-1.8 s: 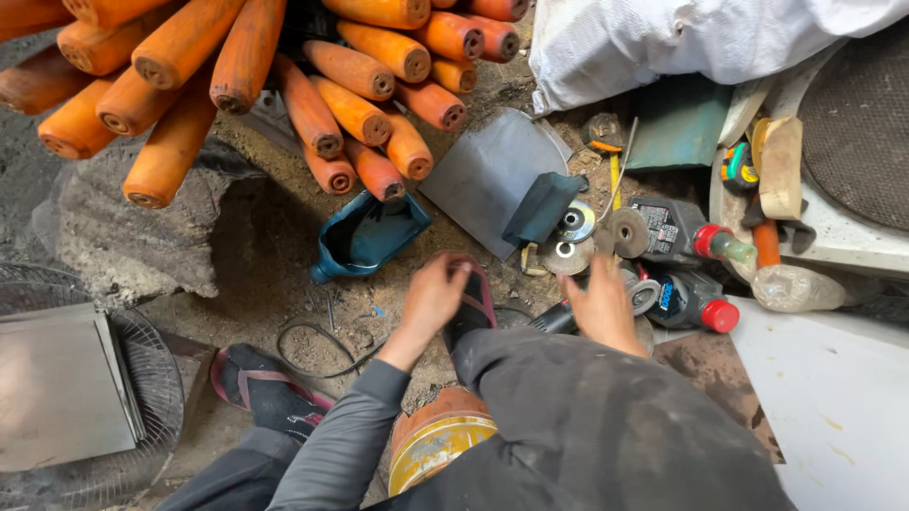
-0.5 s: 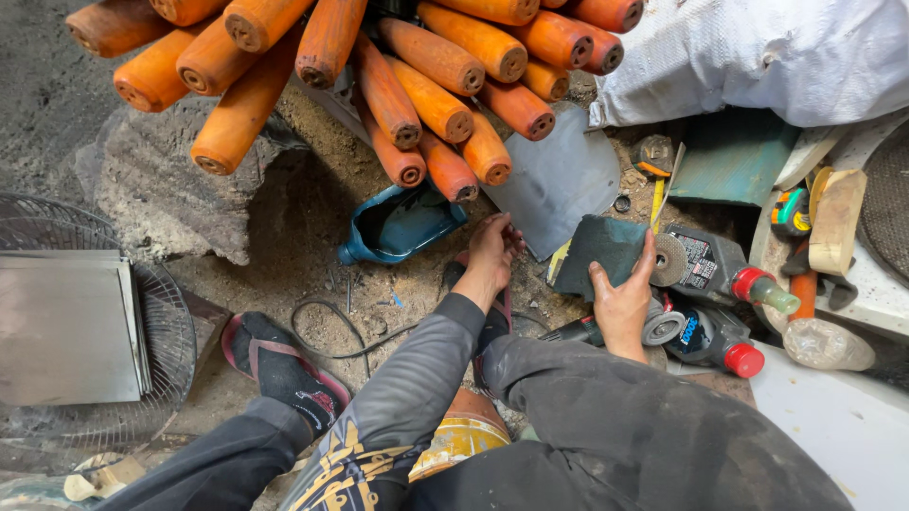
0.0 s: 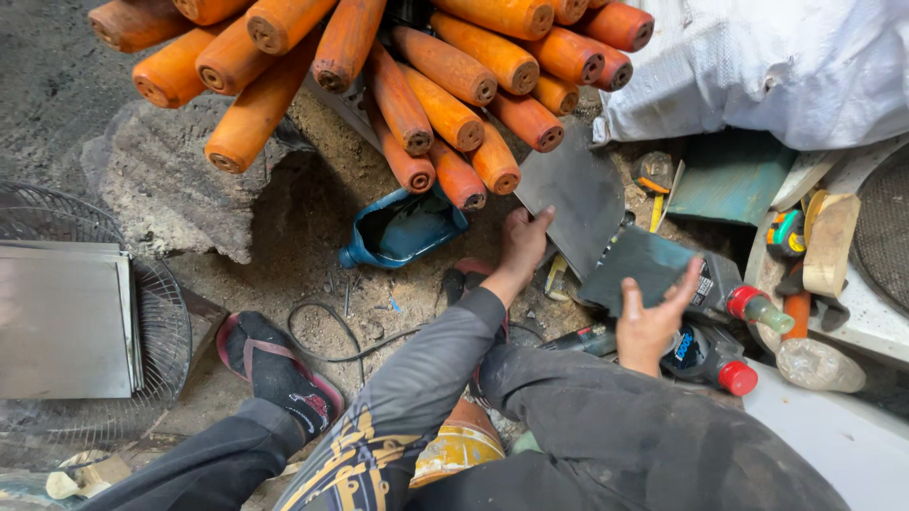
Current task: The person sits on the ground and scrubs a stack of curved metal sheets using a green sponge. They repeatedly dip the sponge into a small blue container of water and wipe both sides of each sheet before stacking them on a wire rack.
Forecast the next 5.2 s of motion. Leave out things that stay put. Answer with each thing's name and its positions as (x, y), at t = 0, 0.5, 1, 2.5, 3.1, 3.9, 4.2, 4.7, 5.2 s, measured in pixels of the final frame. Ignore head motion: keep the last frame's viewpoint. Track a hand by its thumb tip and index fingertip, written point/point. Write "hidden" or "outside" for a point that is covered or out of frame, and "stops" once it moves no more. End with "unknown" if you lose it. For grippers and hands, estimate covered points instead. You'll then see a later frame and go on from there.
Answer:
large green sponge: (639, 270) (695, 298) hidden outside (222, 440) (255, 387) (258, 378) (251, 392) (72, 369)
rounded metal sheet: hidden hidden hidden hidden hidden (95, 194) (105, 193) outside (55, 258)
thin stack of rounded metal sheets: (571, 196) (495, 295) outside (1, 289) (32, 230) stops
left hand: (551, 204)/(550, 215) (466, 285)/(462, 276) (198, 442)/(204, 426) (83, 278)/(123, 279) (2, 290)/(3, 292) (69, 287)/(69, 303) (72, 290)/(77, 299) outside outside
right hand: (626, 279)/(698, 256) (642, 300)/(717, 284) (532, 432)/(594, 387) outside/(119, 489) (227, 474)/(174, 385) (257, 420)/(231, 325) (275, 409)/(248, 319) (274, 410)/(243, 326) (94, 368)/(12, 329)

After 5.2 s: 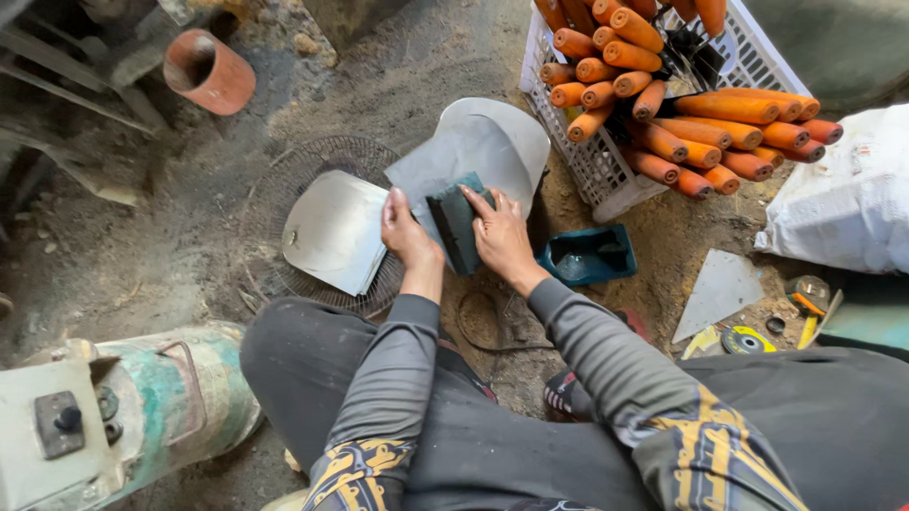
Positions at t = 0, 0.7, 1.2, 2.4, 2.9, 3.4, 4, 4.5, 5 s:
large green sponge: (457, 221) (449, 198) (495, 153) (405, 216) (372, 230) (449, 147) (469, 236) (574, 193) (510, 208)
rounded metal sheet: (457, 177) (459, 160) (449, 178) (462, 188) (482, 216) (450, 260) (441, 212) (500, 216) (486, 259)
left hand: (396, 194)/(395, 191) (418, 183)/(438, 175) (418, 191)/(426, 180) (418, 242)/(414, 216) (425, 265)/(425, 239) (450, 285)/(430, 242) (435, 274)/(414, 236) (449, 291)/(474, 254) (468, 262)/(478, 252)
right hand: (479, 219)/(468, 184) (443, 217)/(463, 171) (496, 178)/(499, 140) (425, 246)/(424, 196) (390, 263)/(383, 210) (447, 181)/(471, 130) (467, 266)/(494, 220) (566, 194)/(583, 163) (502, 224)/(522, 172)

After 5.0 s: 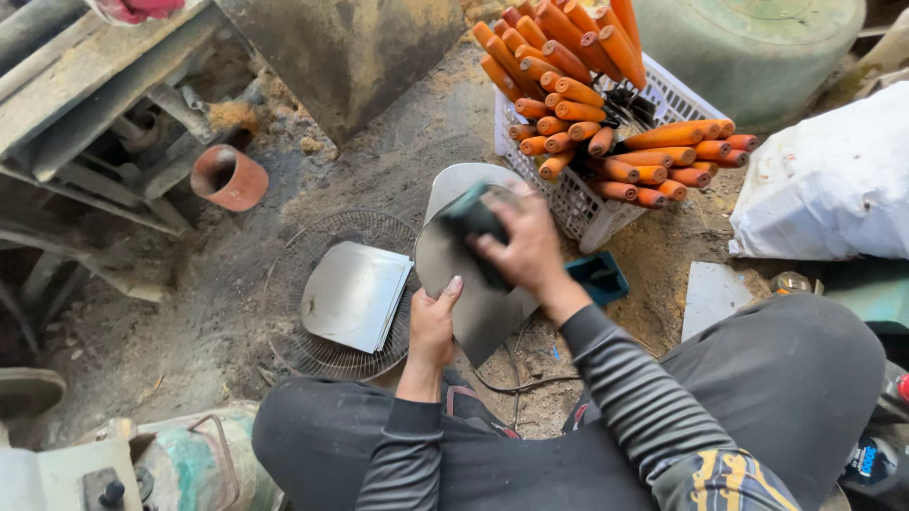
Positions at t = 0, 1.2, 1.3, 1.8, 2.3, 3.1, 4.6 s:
large green sponge: (479, 227) (452, 279) (475, 246) (519, 256) (519, 283) (461, 289) (497, 229)
rounded metal sheet: (469, 277) (423, 236) (425, 241) (414, 244) (472, 263) (463, 225) (460, 242)
left hand: (454, 281)/(461, 272) (394, 271)/(399, 254) (396, 272)/(401, 254) (355, 265)/(374, 253) (356, 247)/(406, 253) (403, 261)/(423, 239) (413, 269)/(425, 246)
right hand: (475, 241)/(483, 197) (466, 298)/(469, 250) (480, 274)/(490, 227) (510, 263)/(503, 225) (519, 295)/(525, 274) (493, 313)/(472, 256) (492, 252)/(498, 207)

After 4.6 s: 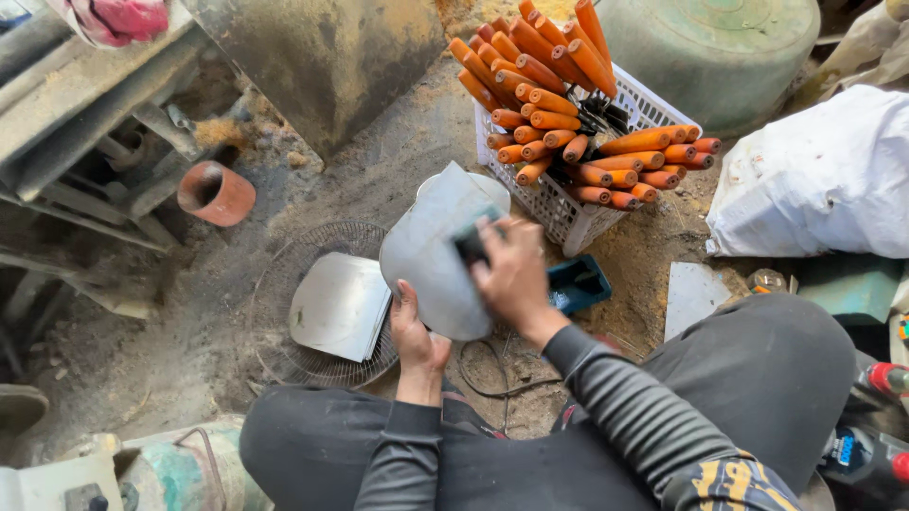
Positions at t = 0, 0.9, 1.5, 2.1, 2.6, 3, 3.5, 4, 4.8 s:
large green sponge: (479, 238) (402, 282) (387, 285) (393, 253) (388, 204) (442, 205) (469, 199) stops
rounded metal sheet: (443, 253) (425, 260) (409, 256) (413, 252) (414, 247) (341, 245) (399, 249) (487, 293) (452, 294)
left hand: (397, 280)/(410, 257) (378, 290)/(391, 274) (348, 294)/(383, 272) (382, 277)/(384, 267) (389, 272)/(378, 259) (327, 278)/(313, 267) (328, 267)/(337, 261) (341, 426)/(277, 426) (462, 313)/(466, 337)
right hand: (475, 262)/(479, 217) (404, 283)/(395, 266) (383, 294)/(370, 278) (385, 246)/(382, 237) (385, 199)/(380, 185) (439, 205)/(447, 184) (476, 228)/(463, 237) (543, 302)/(533, 294) (474, 351)/(475, 340)

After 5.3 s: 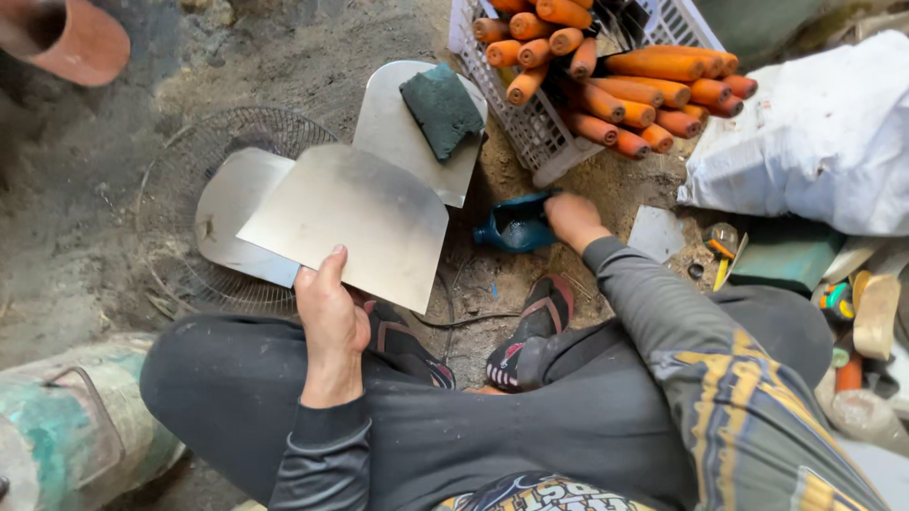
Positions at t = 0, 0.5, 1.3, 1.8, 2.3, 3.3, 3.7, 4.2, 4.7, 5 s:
rounded metal sheet: (348, 224) (337, 211) (386, 214) (428, 227) (430, 227) (427, 233) (422, 230) (483, 246) (464, 241) (471, 253)
small green scrubbing piece: hidden hidden (481, 267) (434, 307) (427, 333) (505, 239) (501, 246) (448, 294) (424, 339) (401, 312)
left hand: (341, 251)/(343, 231) (300, 237)/(318, 219) (334, 251)/(365, 224) (368, 270)/(394, 237) (367, 272)/(397, 242) (365, 271)/(398, 235) (361, 275)/(390, 240) (410, 277)/(437, 251) (383, 267)/(422, 245) (363, 275)/(422, 249)
right hand: (553, 214)/(555, 213) (520, 222)/(520, 219) (486, 264)/(482, 247) (461, 311)/(447, 295) (450, 332)/(434, 319) (515, 254)/(509, 240) (511, 261)/(505, 247) (472, 286)/(467, 273) (443, 338)/(425, 325) (428, 318)/(410, 304)

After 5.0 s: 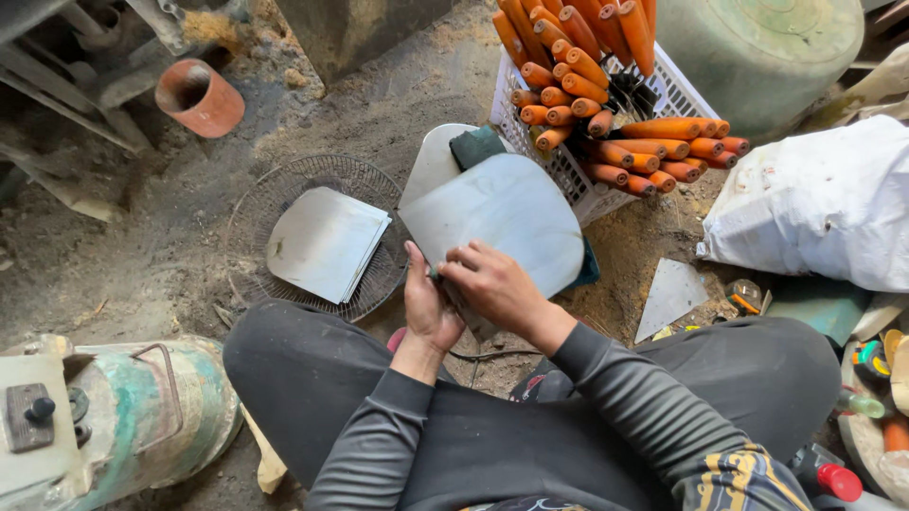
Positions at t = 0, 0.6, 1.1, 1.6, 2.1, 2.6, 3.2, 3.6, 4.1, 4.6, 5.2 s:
rounded metal sheet: (494, 234) (495, 237) (473, 246) (467, 241) (496, 230) (469, 229) (470, 233) (478, 238) (456, 211) (459, 221) (470, 229)
small green scrubbing piece: (433, 274) (397, 228) (495, 174) (489, 158) (438, 235) (553, 228) (542, 218) (498, 194) (450, 300) (551, 230) (559, 231)
left hand: (404, 245)/(454, 230) (458, 260)/(455, 235) (451, 260)/(449, 239) (451, 266)/(440, 240) (435, 258)/(447, 237) (421, 251)/(430, 230) (424, 256)/(437, 234) (430, 258)/(446, 239) (402, 247)/(421, 230) (403, 250)/(425, 224) (419, 255)/(437, 231)
right hand: (455, 282)/(441, 268) (408, 237)/(414, 232) (488, 173)/(490, 172) (491, 164)/(493, 165) (448, 243)/(451, 233) (549, 232)/(556, 235) (542, 224)/(540, 228) (499, 206)/(496, 198) (468, 312)/(455, 298) (552, 237)/(552, 231) (561, 235)/(566, 229)

